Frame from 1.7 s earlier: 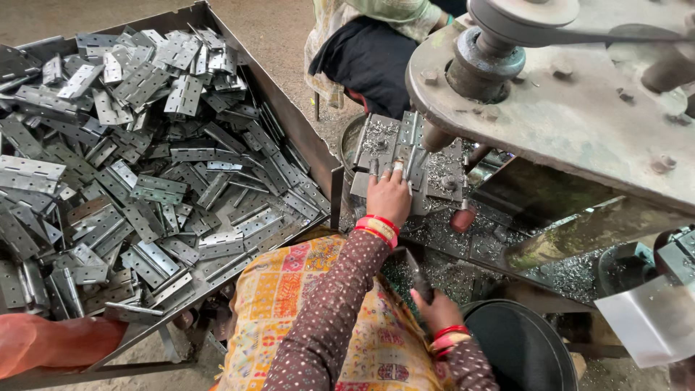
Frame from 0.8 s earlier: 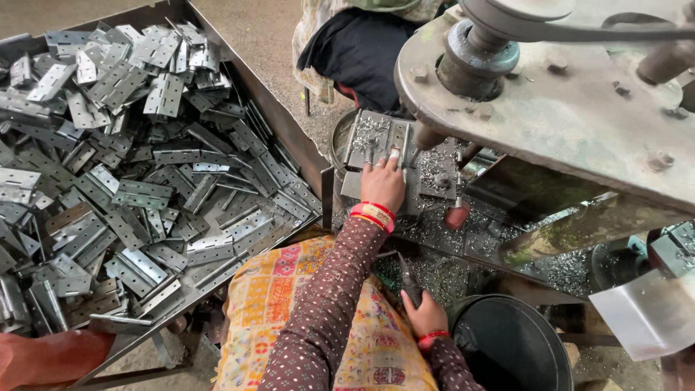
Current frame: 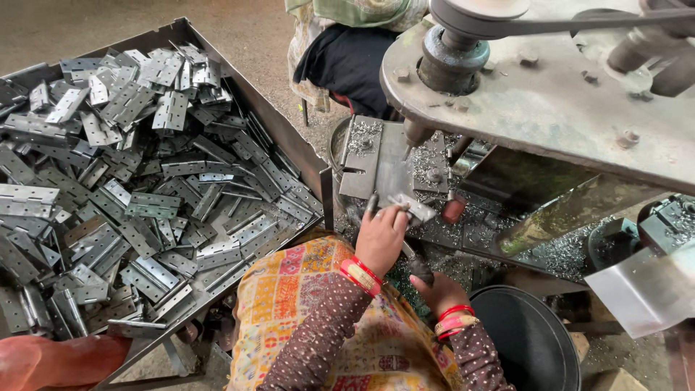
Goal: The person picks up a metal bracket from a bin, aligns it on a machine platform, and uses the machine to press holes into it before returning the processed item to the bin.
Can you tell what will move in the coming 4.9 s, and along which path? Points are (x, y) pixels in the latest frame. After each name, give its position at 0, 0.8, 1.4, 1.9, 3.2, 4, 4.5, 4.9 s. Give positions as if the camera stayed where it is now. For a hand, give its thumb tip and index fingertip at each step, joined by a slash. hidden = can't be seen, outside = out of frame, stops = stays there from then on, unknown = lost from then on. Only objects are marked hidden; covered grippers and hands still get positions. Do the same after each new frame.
drill press feed lever: (419, 267) (420, 267) (418, 270) (410, 274) (417, 269) (431, 265) (439, 263) (422, 267)
steel hinge bracket: (413, 206) (390, 173) (392, 166) (392, 160) (391, 145) stops
steel hinge bracket: hidden hidden hidden hidden hidden hidden (161, 233) (337, 190)
left hand: (403, 220)/(404, 212) (389, 195)/(385, 188) (386, 187)/(384, 181) (389, 187)/(386, 183) (387, 180)/(385, 184) (221, 240)/(208, 230) (162, 240)/(162, 243) (321, 203)/(320, 196)

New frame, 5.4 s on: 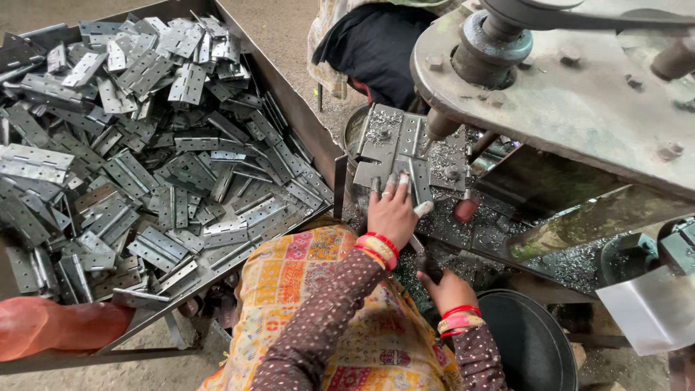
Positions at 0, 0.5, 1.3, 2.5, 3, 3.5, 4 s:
drill press feed lever: (430, 265) (430, 267) (417, 275) (419, 278) (426, 275) (428, 271) (431, 268)
steel hinge bracket: (414, 137) (416, 131) (418, 124) (418, 112) (420, 114) hidden hidden
steel hinge bracket: (413, 180) (413, 168) (413, 160) (414, 143) (416, 145) (419, 136) (417, 146)
left hand: (416, 207)/(404, 186) (410, 189)/(404, 179) (409, 186)/(406, 183) (411, 170)/(409, 169) (410, 172)/(410, 172) (412, 169)/(411, 169) (418, 175)/(413, 172)
right hand: (419, 274)/(442, 282) (419, 276)/(442, 283) (410, 281)/(426, 289) (411, 284)/(428, 291) (417, 283)/(434, 290) (419, 282)/(436, 291) (422, 278)/(436, 285)

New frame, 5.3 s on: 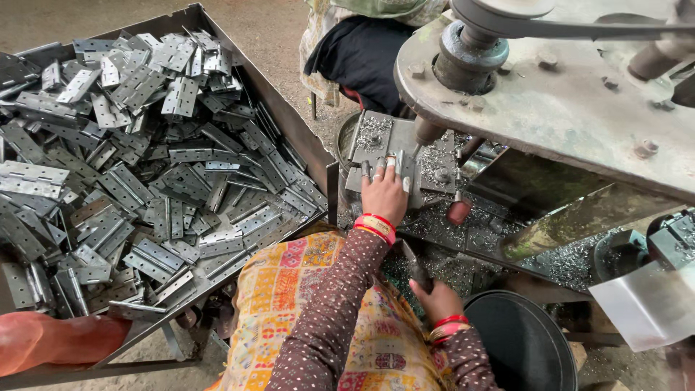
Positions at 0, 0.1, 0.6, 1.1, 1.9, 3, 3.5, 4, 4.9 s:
drill press feed lever: (419, 274) (415, 275) (420, 270) (422, 270) (414, 276) (438, 267) (453, 264) (436, 268) (432, 269)
steel hinge bracket: (400, 168) (399, 166) (401, 167) (402, 163) (407, 147) (414, 142) stops
steel hinge bracket: hidden hidden hidden hidden hidden hidden hidden (212, 223) (218, 263)
left hand: (400, 188)/(394, 176) (402, 184)/(396, 174) (400, 187)/(395, 181) (399, 187)/(396, 182) (401, 173)/(400, 170) (293, 212)/(290, 194) (212, 193)/(215, 194) (204, 225)/(197, 215) (207, 260)/(200, 252)
right hand: (412, 283)/(428, 289) (409, 285)/(428, 290) (412, 279)/(431, 289) (415, 282)/(430, 293) (407, 283)/(422, 290) (426, 277)/(444, 283) (426, 262)/(445, 275) (425, 274)/(446, 285) (423, 279)/(443, 285)

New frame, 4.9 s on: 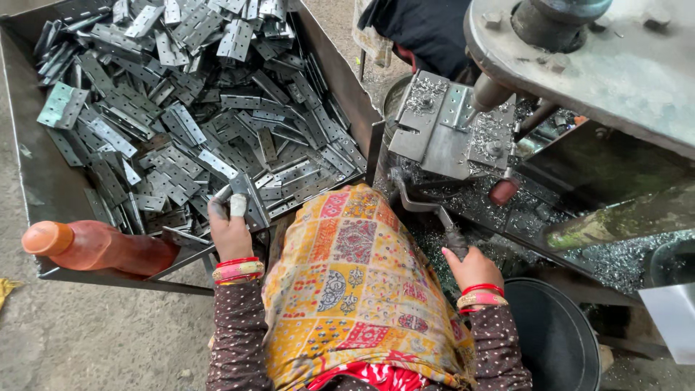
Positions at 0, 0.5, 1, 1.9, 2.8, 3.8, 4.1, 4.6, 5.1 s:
drill press feed lever: (456, 241) (460, 240) (460, 239) (458, 245) (448, 257) (459, 249) (447, 258) (443, 257) (458, 243)
steel hinge bracket: (248, 201) (237, 202) (348, 174) (453, 139) (455, 133) (459, 122) (459, 119) (460, 108) (457, 141)
left hand: (238, 196)/(232, 188) (227, 196)/(220, 189) (337, 179)/(338, 151) (450, 159)/(445, 155) (450, 153)/(449, 151) (449, 148)/(449, 148) (448, 146)/(447, 145) (451, 143)/(450, 143) (453, 175)/(451, 168)
right hand: (445, 249)/(465, 259) (449, 250)/(472, 259) (449, 248)/(472, 257) (447, 253)/(469, 261) (443, 270)/(456, 259) (446, 259)/(464, 267) (435, 261)/(451, 270) (436, 262)/(452, 270) (448, 253)/(467, 262)

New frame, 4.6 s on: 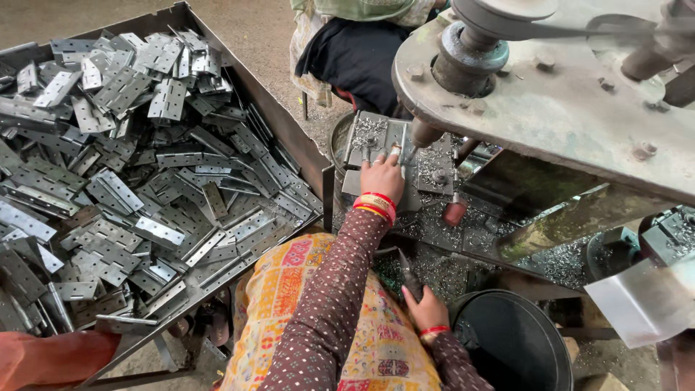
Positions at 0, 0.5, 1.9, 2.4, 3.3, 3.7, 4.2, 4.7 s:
drill press feed lever: (410, 281) (422, 267) (415, 276) (415, 276) (410, 281) (410, 280) (413, 282) (434, 271)
steel hinge bracket: (400, 142) (402, 173) (399, 171) (398, 168) (398, 161) (398, 151) (397, 147) (406, 145)
left hand: (397, 175)/(397, 175) (404, 205)/(401, 199) (398, 189)/(392, 185) (396, 190)/(391, 182) (394, 187)/(391, 186) (395, 178)/(392, 179) (394, 179)/(393, 178) (302, 230)/(302, 214)
right hand: (405, 288)/(421, 293) (414, 278)/(433, 283) (408, 284)/(428, 283) (408, 283)/(425, 289) (403, 287)/(420, 293) (404, 288)/(419, 295) (407, 288)/(423, 294) (425, 285)/(442, 294)

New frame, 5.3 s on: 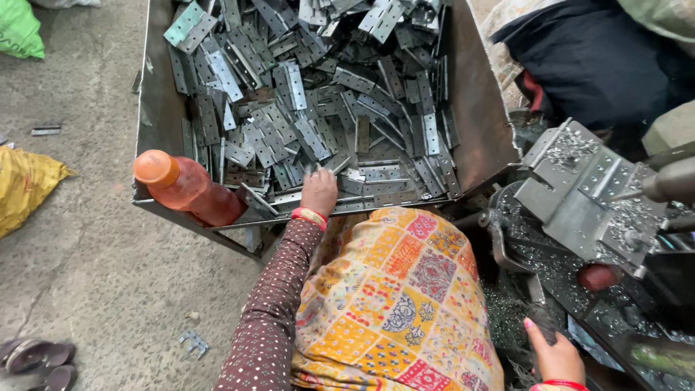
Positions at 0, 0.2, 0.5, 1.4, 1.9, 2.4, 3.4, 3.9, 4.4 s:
drill press feed lever: (542, 317) (541, 324) (530, 323) (524, 317) (503, 316) (503, 320) (502, 319) (528, 318) (528, 317)
steel hinge bracket: (603, 178) (603, 178) (603, 178) (604, 173) (608, 170) (614, 162) hidden hidden hidden
steel hinge bracket: (336, 171) (349, 172) (477, 159) (599, 221) (601, 217) (609, 207) (620, 187) (599, 240) (622, 235)
left hand: (331, 182)/(327, 177) (341, 184)/(340, 177) (449, 178)/(447, 163) (569, 233)/(560, 224) (562, 234)/(558, 228) (570, 225)/(566, 218) (578, 211)/(571, 211) (556, 266)/(561, 252) (598, 252)/(599, 237)
right hand: (527, 322)/(534, 342) (523, 322)/(534, 339) (519, 326)/(530, 337) (510, 321)/(522, 334) (495, 322)/(506, 337) (494, 323)/(504, 338) (494, 321)/(503, 336) (515, 322)/(525, 336) (516, 321)/(526, 335)

